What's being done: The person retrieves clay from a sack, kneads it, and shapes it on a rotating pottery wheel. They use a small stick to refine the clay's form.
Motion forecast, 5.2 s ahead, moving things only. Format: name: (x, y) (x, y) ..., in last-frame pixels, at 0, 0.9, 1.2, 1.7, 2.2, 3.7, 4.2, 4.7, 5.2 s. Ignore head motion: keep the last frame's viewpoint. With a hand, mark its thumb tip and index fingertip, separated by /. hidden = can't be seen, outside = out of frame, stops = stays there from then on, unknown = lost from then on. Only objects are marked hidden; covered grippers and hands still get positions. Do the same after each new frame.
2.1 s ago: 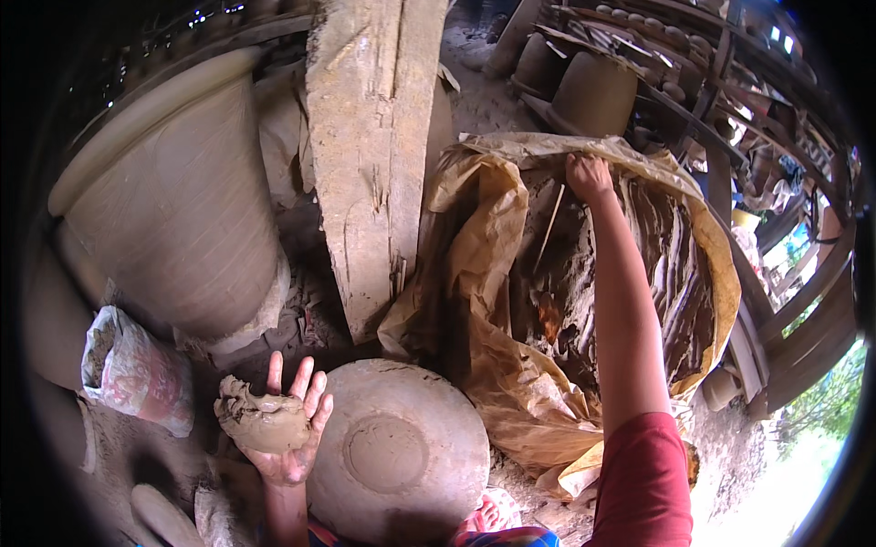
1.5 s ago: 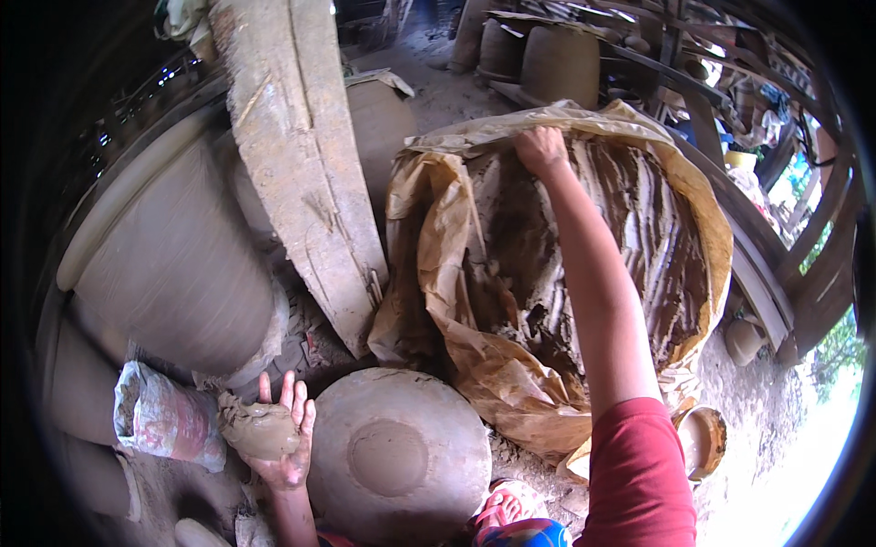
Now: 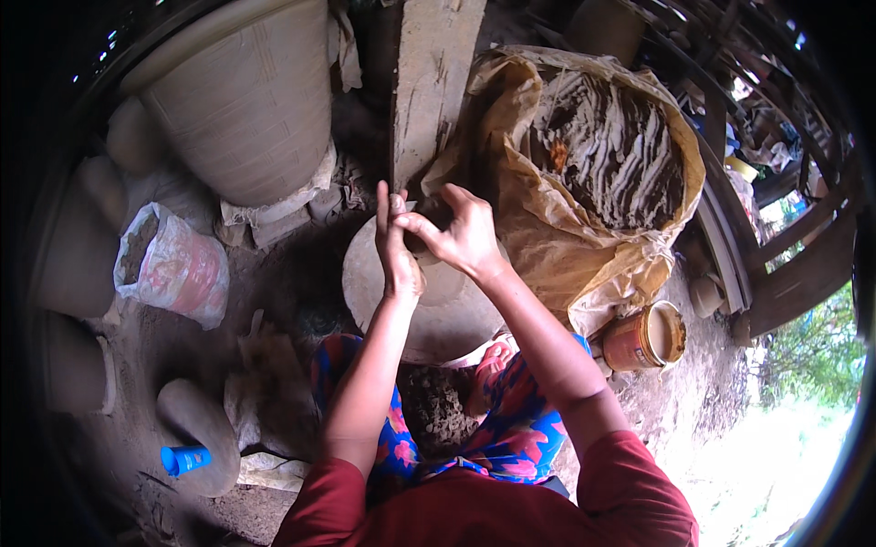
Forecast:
lump of wet clay: (426, 227) (459, 241) (420, 220) (436, 222) (436, 230) (433, 235) (450, 230) (424, 249) (374, 244)
left hand: (392, 209)/(384, 187) (405, 213)/(394, 193) (410, 192)/(409, 182) (439, 204)/(435, 207) (376, 213)/(424, 190) (366, 212)/(416, 187) (401, 217)/(425, 208) (388, 221)/(410, 233) (326, 230)/(331, 207)
right hand: (397, 226)/(444, 213) (462, 227)/(447, 219) (550, 190)/(508, 188) (438, 213)/(462, 209) (429, 210)/(461, 185) (416, 218)/(439, 195) (444, 196)/(453, 195) (427, 214)/(437, 234) (658, 166)/(662, 156)

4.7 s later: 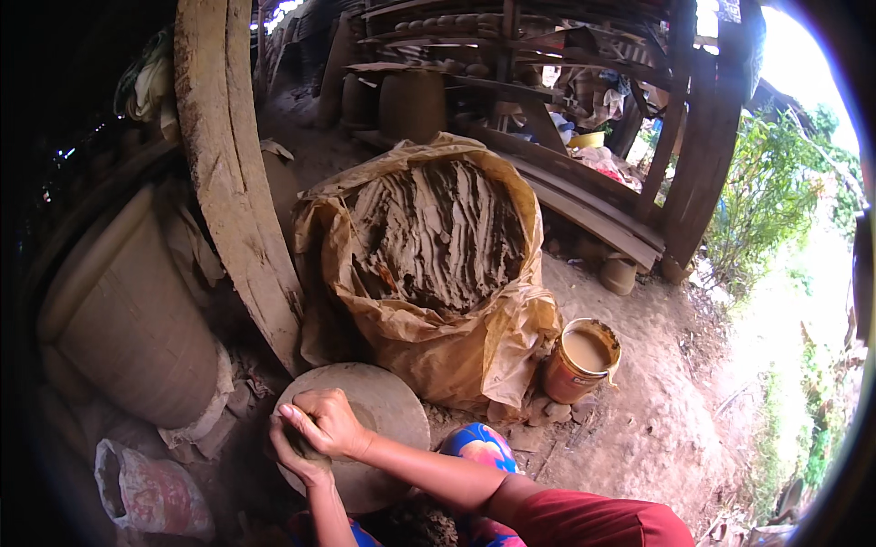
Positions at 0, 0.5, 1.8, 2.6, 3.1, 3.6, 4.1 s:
lump of wet clay: (302, 432) (278, 434) (280, 440) (246, 444) (248, 445) stops
left hand: (267, 420)/(289, 422) (235, 440)/(231, 417) (263, 434)/(241, 420) (215, 438)/(221, 422) (231, 438)/(233, 420) stops
right hand: (282, 409)/(304, 417) (486, 219)/(485, 206) (492, 204)/(499, 206) (584, 356)/(581, 357) (608, 301)/(605, 298) (482, 182)/(486, 185) (502, 194)/(518, 202)

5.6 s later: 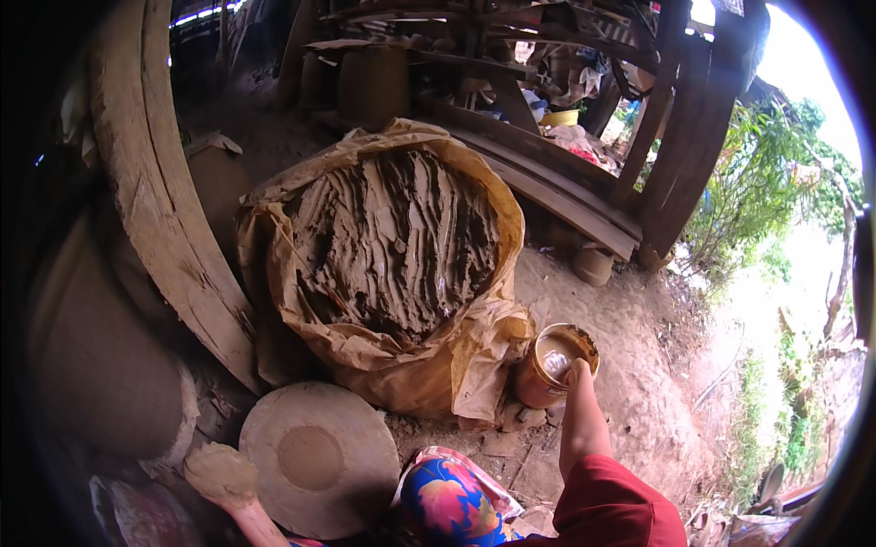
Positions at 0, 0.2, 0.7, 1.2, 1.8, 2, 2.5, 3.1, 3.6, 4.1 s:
lump of wet clay: (220, 472) (219, 471) (219, 477) (214, 468) (226, 465) (223, 483) (210, 498) (194, 510) (202, 519) hidden
left hand: (217, 459)/(201, 451) (218, 452)/(201, 441) (200, 484)/(201, 460) (233, 453)/(218, 449) (234, 454)/(218, 447) (222, 463)/(205, 454) (203, 477)/(200, 486) (180, 522)/(177, 506) (186, 522)/(180, 505) (190, 526)/(187, 510)
right hand: (573, 361)/(568, 361) (577, 353)/(574, 350) (538, 208)/(535, 203) (465, 191)/(479, 201) (475, 232)/(485, 250) (504, 241)/(503, 246) (593, 297)/(584, 304) (575, 357)/(572, 356) (586, 257)/(585, 255) (406, 138)/(402, 141)

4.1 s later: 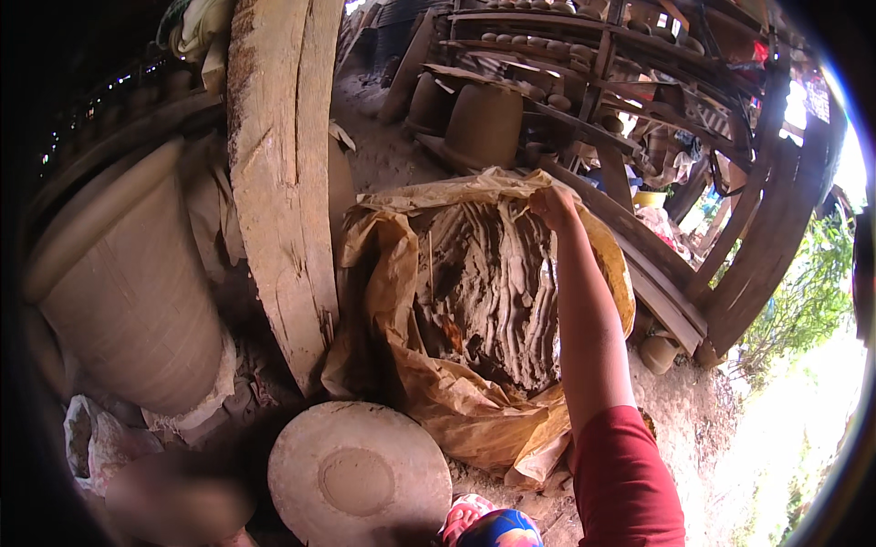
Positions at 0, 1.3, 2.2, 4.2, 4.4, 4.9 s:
lump of wet clay: hidden (199, 508) (245, 497) (291, 499) (303, 501) (304, 504)
left hand: (186, 504)/(189, 488) (193, 491)/(197, 475) (204, 472)/(223, 436) (247, 490)/(258, 458) (246, 488)/(279, 460) (244, 488)/(265, 461)
right hand: (539, 191)/(534, 192) (535, 199)/(536, 185) (528, 213)/(529, 240) (286, 531)/(306, 490) (283, 524)/(317, 500) (289, 529)/(301, 497)

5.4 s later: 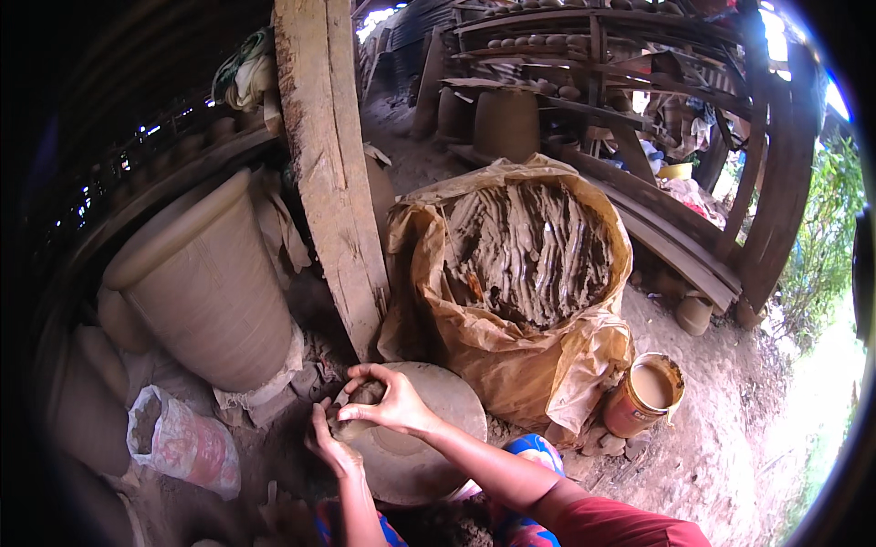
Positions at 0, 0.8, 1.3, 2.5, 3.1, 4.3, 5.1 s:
lump of wet clay: (356, 409) (355, 435) (359, 411) (343, 435) (353, 406) (346, 432) (348, 401)
left hand: (311, 410)/(328, 401) (298, 418)/(305, 393) (332, 405)/(340, 381) (327, 429)/(323, 400) (319, 408)/(331, 388) (349, 414)/(338, 392) (301, 412)/(309, 395)
right hand: (341, 412)/(354, 377) (328, 436)/(338, 421) (365, 368)/(356, 379) (321, 451)/(330, 404) (342, 394)/(351, 372) (325, 450)/(337, 405) (345, 428)/(346, 369)

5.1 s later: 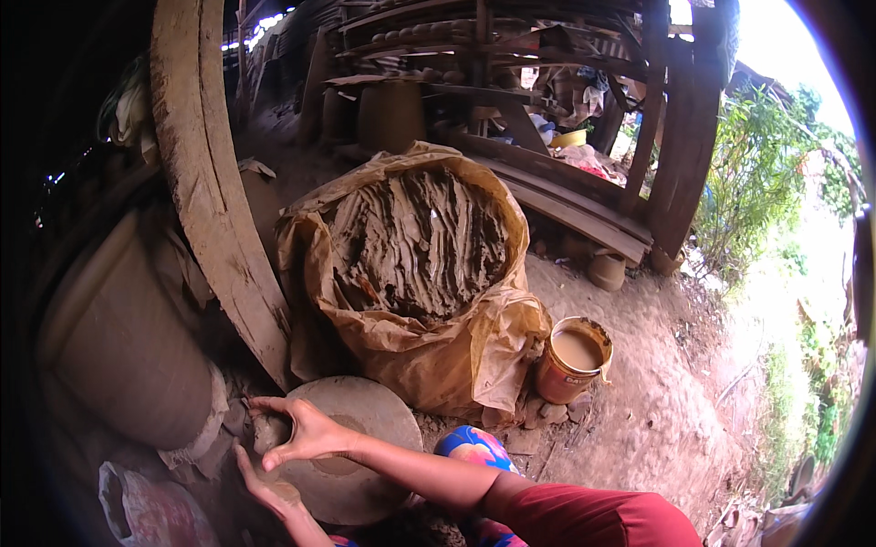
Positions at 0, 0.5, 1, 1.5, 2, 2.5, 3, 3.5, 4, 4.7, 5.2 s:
lump of wet clay: (271, 435) (284, 458) (281, 468) (299, 429) (285, 445) (290, 442) (286, 463) (272, 437) (282, 452) (283, 472) (295, 432)
left hand: (233, 456)/(236, 436) (243, 463)/(251, 442) (250, 457)/(260, 425) (278, 443)/(270, 421) (244, 457)/(245, 439) (231, 456)/(244, 425) (245, 460)/(253, 430) (249, 449)/(254, 427) (248, 458)/(256, 440) (249, 480)/(238, 445) (275, 443)/(272, 419)
right hand: (271, 465)/(258, 402) (261, 463)/(282, 449) (261, 489)/(264, 448) (268, 411)/(279, 400) (269, 467)/(278, 424) (266, 443)/(284, 435) (269, 477)/(272, 458) (261, 442)/(267, 407) (266, 464)/(284, 441) (267, 486)/(257, 446) (265, 418)/(276, 405)

